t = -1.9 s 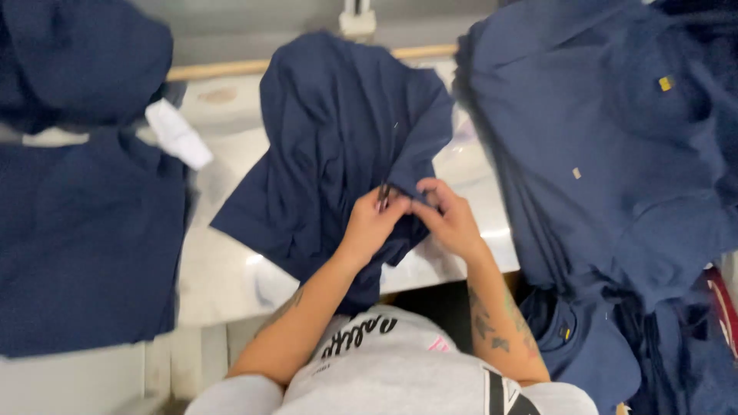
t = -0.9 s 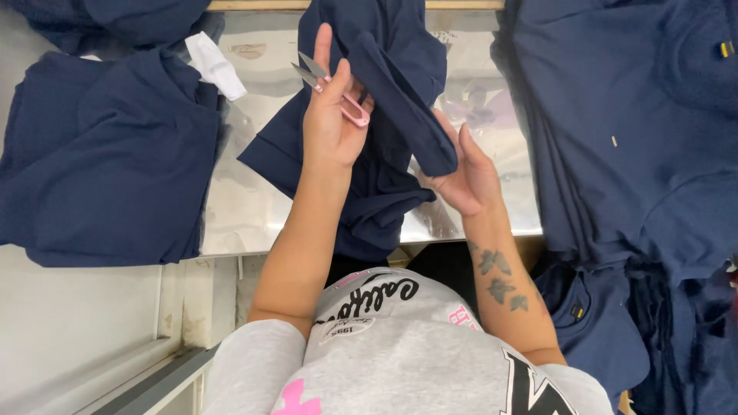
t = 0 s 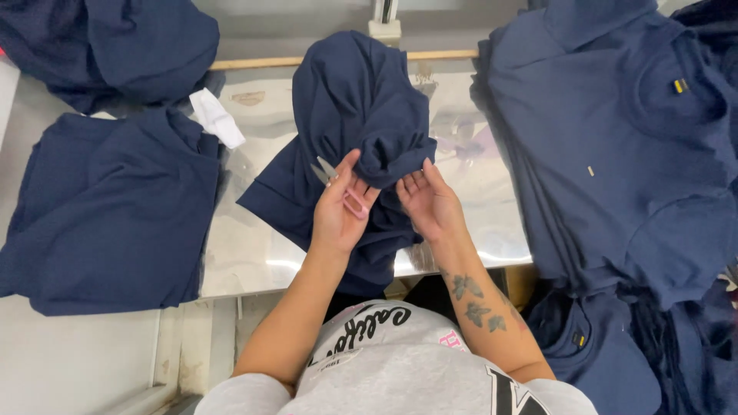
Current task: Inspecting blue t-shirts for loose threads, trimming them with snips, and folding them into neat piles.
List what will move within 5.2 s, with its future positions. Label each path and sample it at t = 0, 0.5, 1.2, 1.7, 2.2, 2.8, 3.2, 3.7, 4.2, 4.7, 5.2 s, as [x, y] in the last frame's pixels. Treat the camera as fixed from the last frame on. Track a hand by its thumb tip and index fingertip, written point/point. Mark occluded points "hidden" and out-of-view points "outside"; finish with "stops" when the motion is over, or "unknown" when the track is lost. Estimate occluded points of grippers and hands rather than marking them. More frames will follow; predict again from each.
navy blue t-shirt: [363, 121] [356, 122] [353, 120] [354, 116] [356, 117] [443, 141] [478, 161] [489, 166] [496, 163] [486, 163] [487, 164]
pink-handled thread snips: [340, 189] [380, 188] [363, 174] hidden hidden hidden hidden [441, 167] [404, 110] [411, 152] [397, 153]
left hand: [349, 167]/[359, 149] [385, 173]/[387, 159] [362, 181]/[364, 156] [359, 179]/[367, 159] [350, 175]/[356, 154] [346, 80]/[323, 72] [411, 168]/[418, 157] [456, 170]/[462, 158] [433, 115]/[434, 105] [424, 155]/[423, 147] [424, 159]/[427, 160]
right hand: [424, 159]/[423, 166] [403, 164]/[408, 170] [395, 160]/[401, 165] [390, 168]/[397, 169] [417, 164]/[413, 160] [550, 184]/[558, 180] [481, 178]/[486, 174] [465, 170]/[468, 165] [502, 177]/[500, 174] [484, 178]/[471, 178] [521, 155]/[498, 154]

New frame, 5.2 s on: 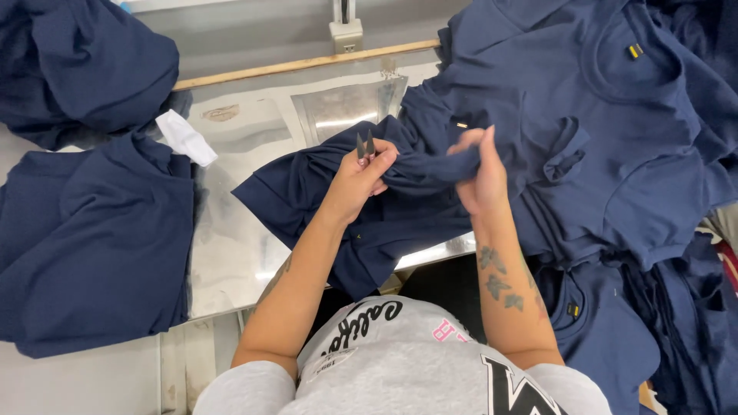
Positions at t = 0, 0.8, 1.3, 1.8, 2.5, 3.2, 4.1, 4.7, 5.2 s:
navy blue t-shirt: [455, 150] [467, 141] [457, 147] [418, 143] [390, 149] [397, 166] stops
pink-handled thread snips: [366, 150] hidden hidden hidden hidden hidden hidden hidden [362, 179]
left hand: [393, 152]/[396, 153] [415, 184]/[420, 151] [389, 197]/[384, 182] [344, 124]/[340, 111] [319, 165]/[313, 170] [322, 200]/[315, 174] [339, 231]/[337, 232] [359, 206]/[354, 172] [368, 182]/[367, 179]
right hand: [487, 136]/[466, 138] [429, 170]/[431, 165] [401, 200]/[411, 184] [424, 199]/[430, 198] [464, 189]/[470, 177] [448, 215]/[475, 196] [346, 207]/[344, 197] [398, 186]/[398, 192] [457, 213]/[477, 207]

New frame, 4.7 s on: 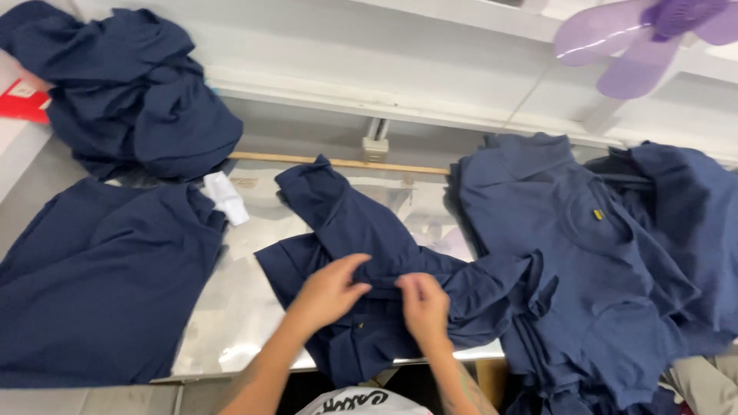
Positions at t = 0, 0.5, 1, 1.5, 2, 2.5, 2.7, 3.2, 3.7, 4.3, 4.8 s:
navy blue t-shirt: [404, 259] [401, 257] [422, 255] [419, 257] [392, 247] stops
pink-handled thread snips: hidden [371, 265] [411, 275] [407, 286] [381, 280] [370, 266] [367, 266] [367, 268] [368, 265] [401, 275] [402, 276]
left hand: [366, 289]/[367, 257] [376, 269]/[376, 266] [427, 277]/[429, 270] [424, 289]/[424, 282] [407, 279]/[401, 265] [392, 267]/[389, 270] [391, 264]/[389, 270] [392, 265]/[391, 271] [393, 264]/[392, 270] [397, 280]/[404, 258] [400, 282]/[403, 267]
right hand: [402, 278]/[400, 283] [448, 315]/[467, 312] [470, 276]/[482, 285] [462, 262]/[457, 257] [426, 255]/[411, 251] [413, 267]/[417, 255] [406, 274]/[409, 273] [420, 271]/[417, 272] [418, 271]/[420, 267] [400, 281]/[419, 262] [400, 283]/[416, 263]

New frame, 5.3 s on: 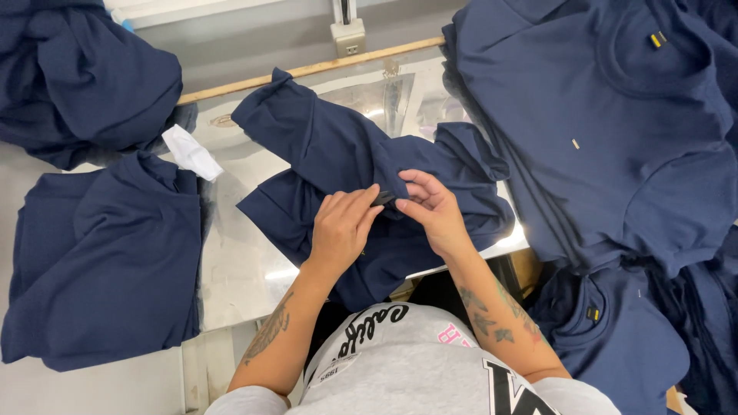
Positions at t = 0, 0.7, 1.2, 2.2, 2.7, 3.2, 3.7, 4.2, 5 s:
navy blue t-shirt: [375, 161] [376, 161] [375, 158] [373, 159] [373, 170] [366, 168] [360, 168] [359, 165] [353, 169]
pink-handled thread snips: [382, 199] [382, 200] [379, 189] [278, 118] [297, 148] [369, 210] [371, 210] [368, 202] [367, 208]
left hand: [381, 205]/[378, 186] [380, 204]/[378, 186] [387, 200]/[381, 173] [295, 95]/[302, 100] [321, 140]/[311, 124] [362, 216]/[375, 197] stops
right hand: [396, 204]/[401, 175] [405, 198]/[406, 174] [407, 196]/[409, 174] [424, 172]/[412, 174] [413, 192]/[402, 171] [405, 202]/[398, 170] [398, 204]/[390, 170] [404, 196]/[396, 165] [402, 192]/[396, 164]

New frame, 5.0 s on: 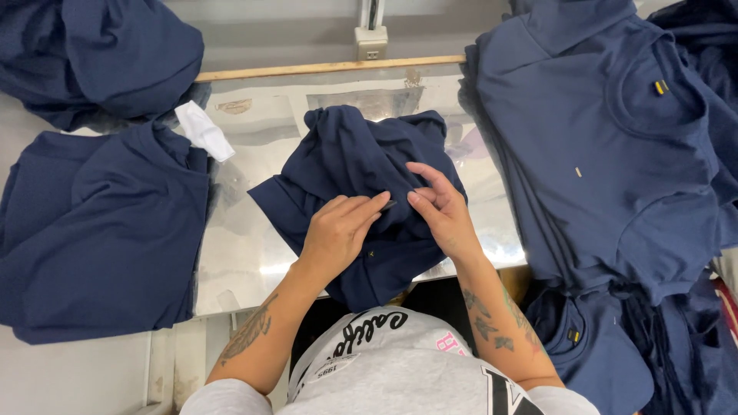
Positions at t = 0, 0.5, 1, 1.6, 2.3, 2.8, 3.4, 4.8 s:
pink-handled thread snips: [386, 206] [392, 207] [397, 208] [400, 232] [402, 216] hidden hidden [347, 202]
left hand: [378, 211]/[392, 195] [385, 210]/[396, 192] [391, 214]/[400, 193] [405, 222]/[408, 223] [389, 221]/[402, 203] [387, 222]/[398, 205] [383, 222]/[393, 204] [372, 199]/[376, 205]
right hand: [417, 195]/[413, 168] [417, 195]/[414, 168] [418, 194]/[417, 165] [416, 194]/[416, 167] [421, 193]/[417, 171] [419, 193]/[415, 172] [414, 198]/[412, 174] [397, 210]/[400, 189]

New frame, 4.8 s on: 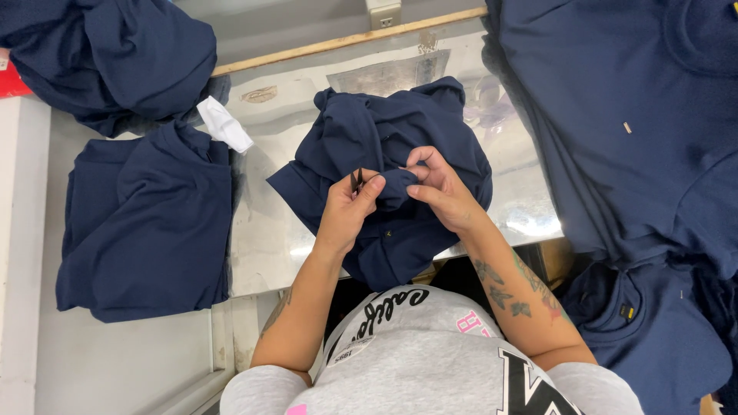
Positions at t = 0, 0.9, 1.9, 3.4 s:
pink-handled thread snips: [356, 183] [365, 189] [375, 205] [363, 195]
left hand: [382, 178]/[387, 184] [391, 184]/[391, 187] [397, 192]/[391, 183] [375, 195]/[367, 167]

